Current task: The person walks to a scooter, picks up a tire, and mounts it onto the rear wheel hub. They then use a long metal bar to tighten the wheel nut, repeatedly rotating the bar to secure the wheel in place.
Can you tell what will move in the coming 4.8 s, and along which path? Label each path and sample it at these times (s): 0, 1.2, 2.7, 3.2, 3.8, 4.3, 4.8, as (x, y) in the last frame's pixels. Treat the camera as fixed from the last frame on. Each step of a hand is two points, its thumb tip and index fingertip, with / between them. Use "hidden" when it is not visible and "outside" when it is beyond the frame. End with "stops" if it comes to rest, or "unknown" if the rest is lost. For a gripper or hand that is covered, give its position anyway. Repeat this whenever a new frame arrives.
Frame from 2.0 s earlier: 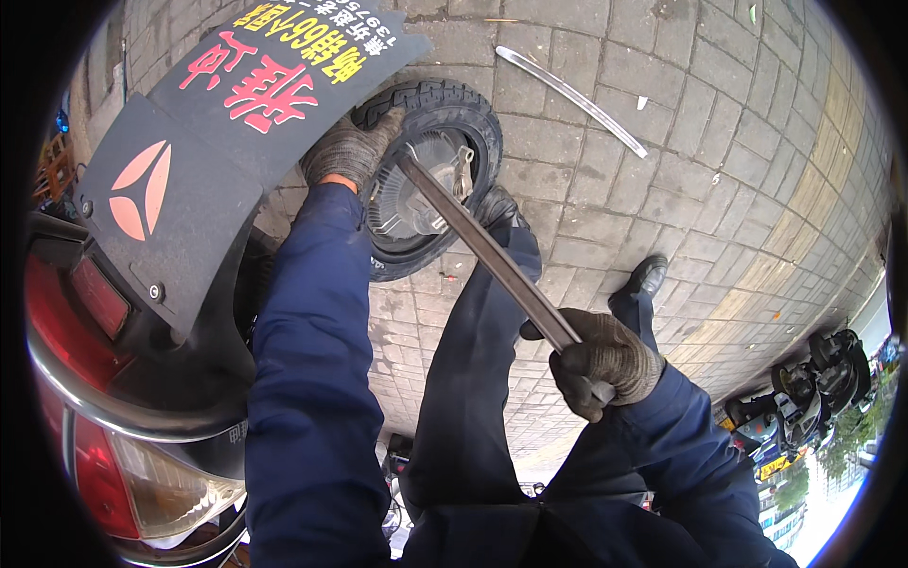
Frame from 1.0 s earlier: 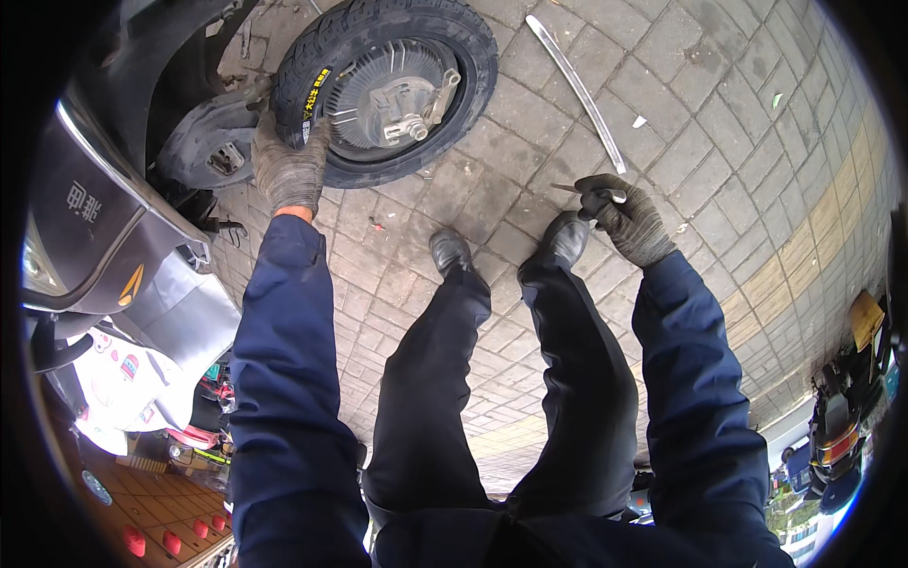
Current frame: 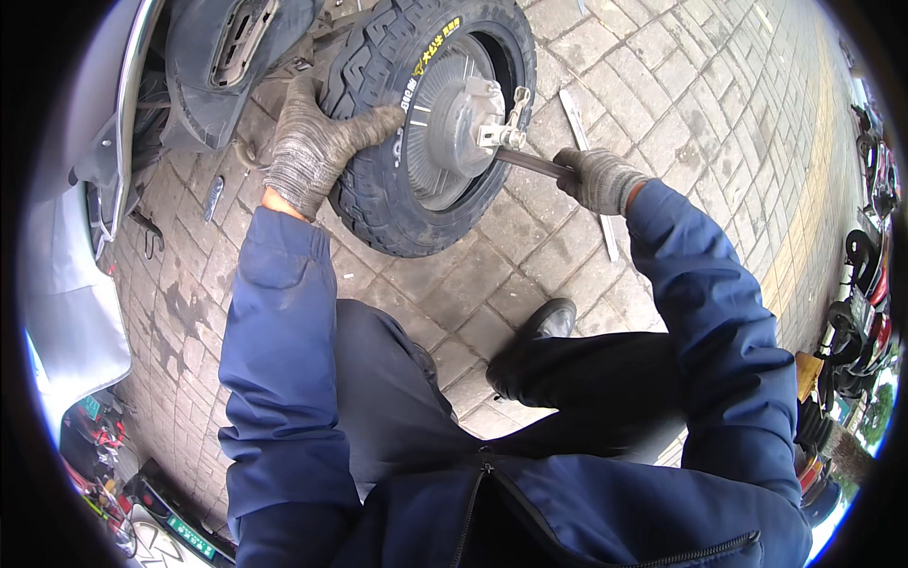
black scooter tire on metal hub: (433, 121) (416, 163) (403, 147) (394, 153) (398, 150) (396, 150) (401, 144)
long steel tire lever: (570, 173) (585, 104) (578, 92) (579, 100) (583, 101) (587, 99) (589, 106)
left hand: (399, 119)/(337, 82) (396, 94)/(355, 58) (352, 100)/(348, 52) (354, 99)/(354, 50) (379, 90)/(354, 47) stops
right hand: (564, 185)/(559, 171) (548, 137)/(562, 118) (543, 127)/(554, 117) (547, 135)/(550, 123) (546, 141)/(552, 125) (550, 139)/(558, 124) (545, 142)/(546, 125)

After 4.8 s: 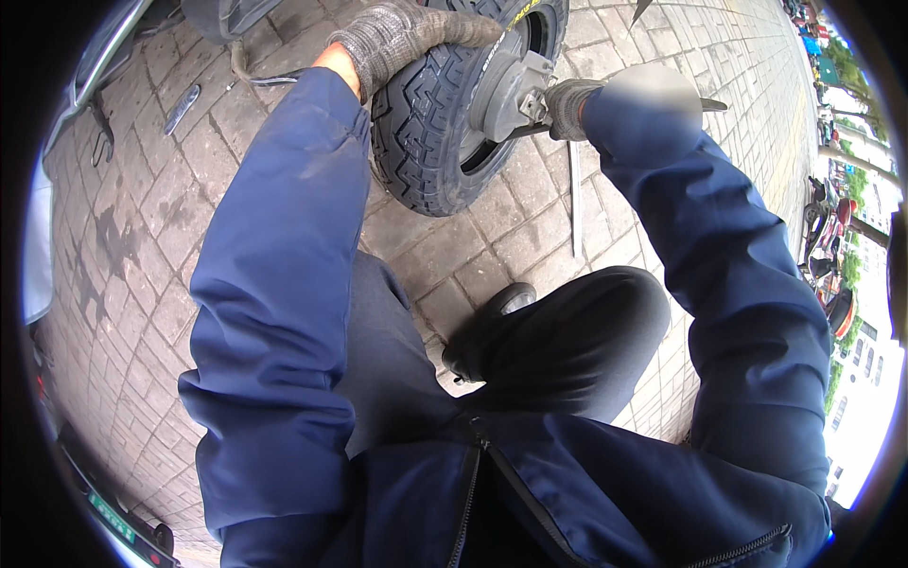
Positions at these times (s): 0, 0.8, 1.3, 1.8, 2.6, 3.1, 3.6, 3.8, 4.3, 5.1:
black scooter tire on metal hub: (472, 88) (469, 93) (489, 95) (532, 83) (515, 72) (526, 74) (544, 73) (547, 74) (544, 79) (481, 60)
long steel tire lever: (610, 116) (577, 143) (566, 175) (585, 174) (548, 188) (538, 188) (531, 190) (525, 191) (529, 208) (492, 209)
left hand: (498, 34)/outside (491, 22)/outside (489, 27)/outside (566, 17)/outside outside outside (569, 8)/outside (567, 11)/outside (562, 19)/outside outside
right hand: (562, 134)/(564, 120) (572, 157)/(589, 153) (562, 193)/(575, 188) (566, 196)/(577, 193) (538, 223)/(548, 223) (528, 226)/(538, 226) (521, 227)/(529, 228) (514, 232)/(523, 230) (524, 260)/(532, 266) (498, 267)/(507, 267)

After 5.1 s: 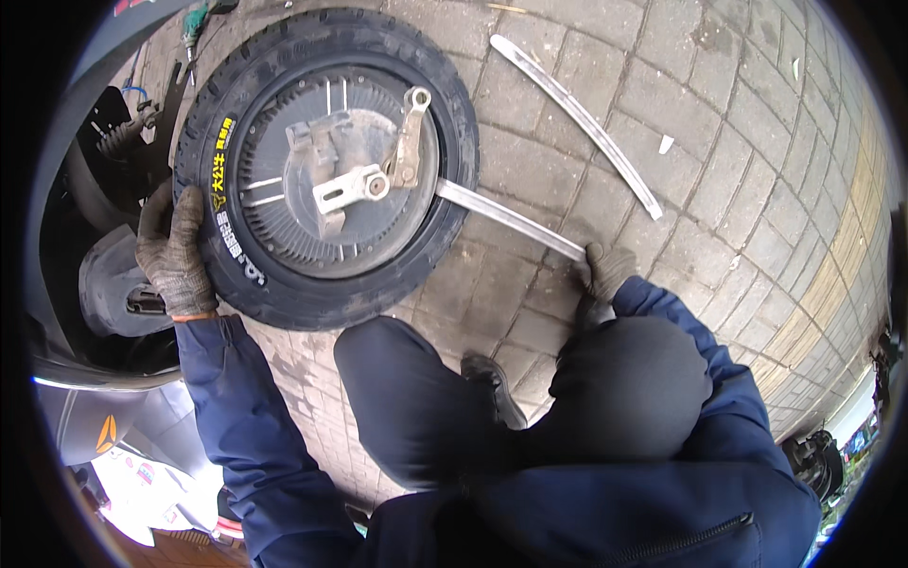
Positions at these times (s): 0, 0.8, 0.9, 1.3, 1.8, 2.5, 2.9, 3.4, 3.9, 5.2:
long steel tire lever: (585, 122) (585, 122) (585, 122) (580, 115) (587, 121) (558, 218) (543, 166) (534, 169) (541, 176) (477, 190)
left hand: (189, 191)/(178, 181) (200, 156)/(184, 150) (205, 157)/(185, 151) (206, 164)/(188, 156) (204, 172)/(192, 163) (206, 162)/(194, 152) (202, 173)/(192, 159) (197, 173)/(189, 160) (205, 166)/(191, 160) (285, 264)/(241, 246)
right hand: (576, 266)/(591, 255) (567, 266)/(578, 259) (572, 272)/(579, 263) (622, 205)/(636, 180) (639, 208)/(641, 191) (626, 275)/(638, 258) (614, 210)/(622, 198) (588, 215)/(607, 202) (603, 225)/(621, 213) (578, 158)/(568, 140)

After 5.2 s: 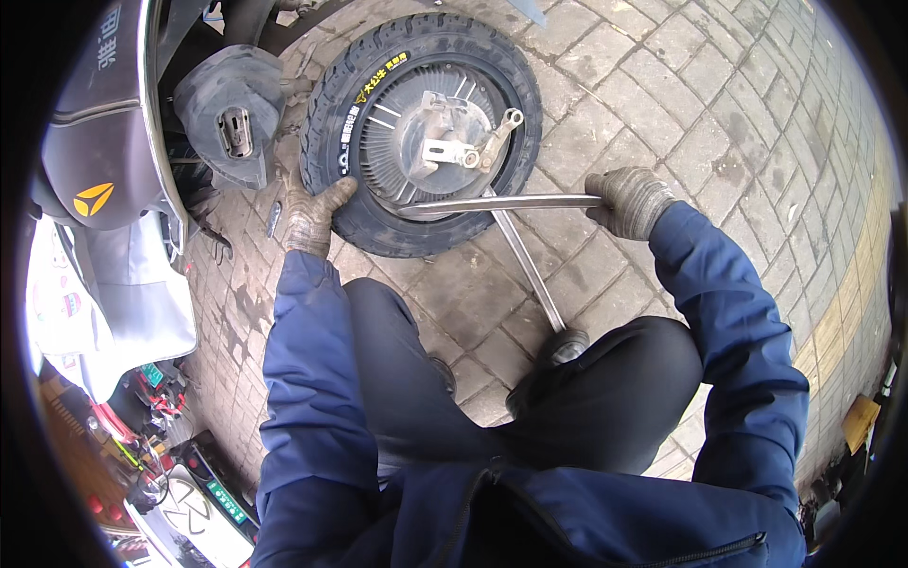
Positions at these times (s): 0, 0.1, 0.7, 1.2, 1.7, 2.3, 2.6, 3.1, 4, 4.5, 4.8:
long steel tire lever: (522, 202) (519, 198) (490, 196) (477, 193) (481, 201) (488, 229) (458, 272) (413, 325) (432, 300) (468, 241) (450, 212)
left hand: (349, 183)/(312, 154) (349, 183)/(315, 152) (355, 183)/(301, 162) (344, 189)/(318, 162) (339, 192)/(311, 154) (355, 179)/(327, 154) (360, 171)/(324, 140) (381, 199)/(333, 141) (403, 188)/(360, 142) (396, 188)/(355, 143) (387, 196)/(346, 150)
right hand: (598, 210)/(596, 196) (593, 205)/(591, 193) (556, 193)/(556, 182) (542, 181)/(540, 169) (538, 200)/(545, 188) (533, 262)/(547, 253) (465, 324)/(484, 321) (395, 354)/(410, 362) (418, 353)/(437, 351) (460, 282)/(479, 283) (437, 243)/(455, 256)

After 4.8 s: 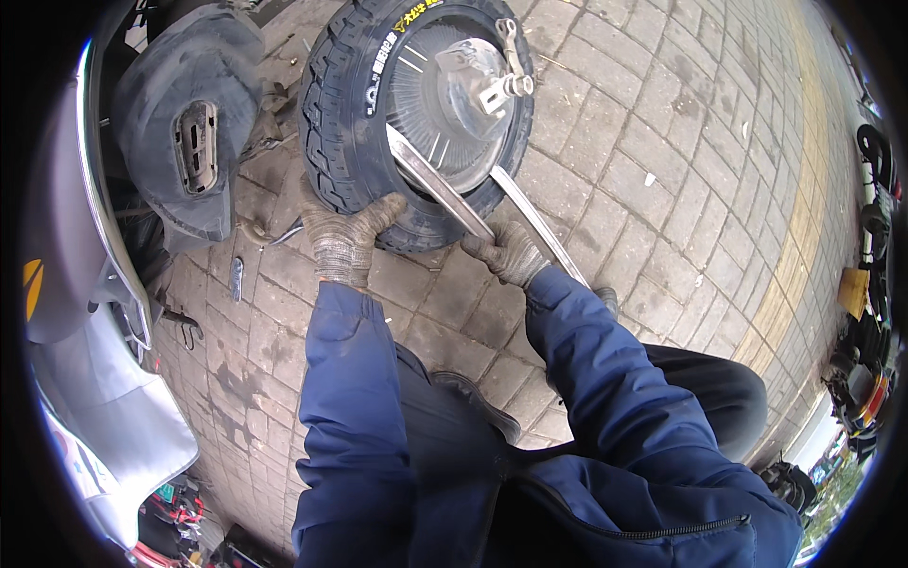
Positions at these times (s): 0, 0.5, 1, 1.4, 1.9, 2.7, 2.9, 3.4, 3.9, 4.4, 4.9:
long steel tire lever: (458, 206) (455, 187) (488, 174) (519, 168) (537, 211) (462, 229) (462, 248) (475, 248) (452, 178) (437, 157) (502, 159)
left hand: (404, 199)/(328, 161) (399, 204)/(317, 172) (409, 203)/(331, 171) (414, 205)/(338, 166) (407, 194)/(344, 155) (392, 176)/(338, 159) (392, 178)/(339, 160) (389, 181)/(331, 159) (375, 183)/(326, 157) (373, 191)/(318, 167) (380, 190)/(323, 167)
right hand: (459, 242)/(472, 252) (459, 224)/(465, 225) (500, 215)/(512, 210) (539, 212)/(566, 205) (526, 254)/(521, 234) (412, 227)/(431, 231) (407, 238)/(433, 244) (452, 261)/(467, 275) (459, 188)/(463, 230) (431, 157)/(439, 201) (454, 146)/(469, 155)

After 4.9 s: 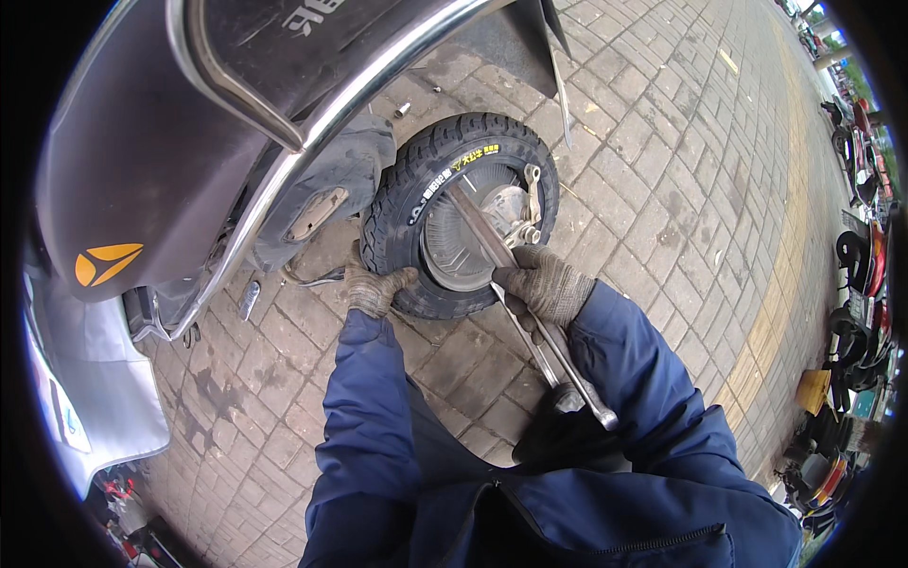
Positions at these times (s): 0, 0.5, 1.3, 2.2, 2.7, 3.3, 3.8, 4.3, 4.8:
long steel tire lever: (522, 285) (548, 258) (517, 115) (564, 137) (562, 112) (651, 162) (628, 278) (608, 293) (523, 314)
left hand: (415, 274)/(367, 237) (419, 270)/(375, 235) (422, 263)/(369, 234) (418, 238)/(369, 212) (413, 238)/(366, 211) (411, 236)/(360, 210) (410, 236)/(362, 210) (413, 234)/(366, 204) (411, 233)/(368, 201)
right hand: (494, 272)/(498, 275) (541, 237)/(502, 232) (476, 94)/(465, 148) (518, 132)/(479, 145) (553, 70)/(544, 104) (701, 97)/(689, 155) (600, 268)/(605, 274) (582, 291)/(583, 294) (502, 294)/(501, 296)

